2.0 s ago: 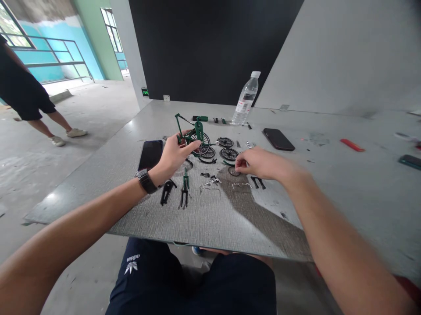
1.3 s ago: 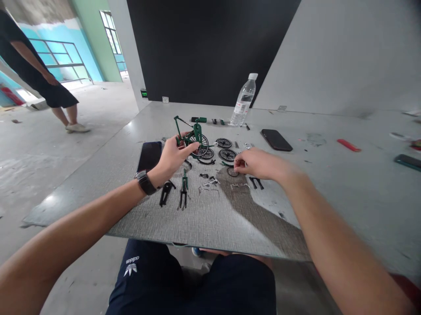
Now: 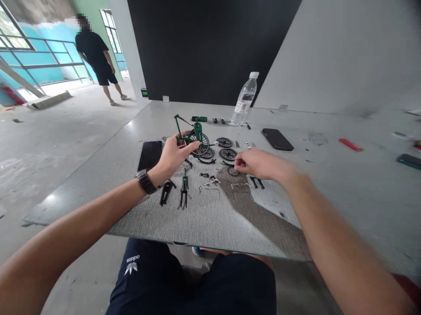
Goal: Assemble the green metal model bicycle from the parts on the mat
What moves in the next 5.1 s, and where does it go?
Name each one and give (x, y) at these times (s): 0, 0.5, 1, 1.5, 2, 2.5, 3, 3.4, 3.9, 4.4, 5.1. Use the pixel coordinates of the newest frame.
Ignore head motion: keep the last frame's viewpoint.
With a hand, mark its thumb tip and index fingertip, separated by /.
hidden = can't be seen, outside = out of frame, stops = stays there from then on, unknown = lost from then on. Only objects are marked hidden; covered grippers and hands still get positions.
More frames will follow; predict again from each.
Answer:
right hand: (238, 170)/(244, 173) (236, 168)/(242, 171) (223, 170)/(228, 173) (224, 173)/(225, 174) (225, 174)/(226, 175) (226, 165)/(224, 165) (225, 174)/(225, 175) (225, 171)/(223, 172) (223, 172)/(223, 174) stops

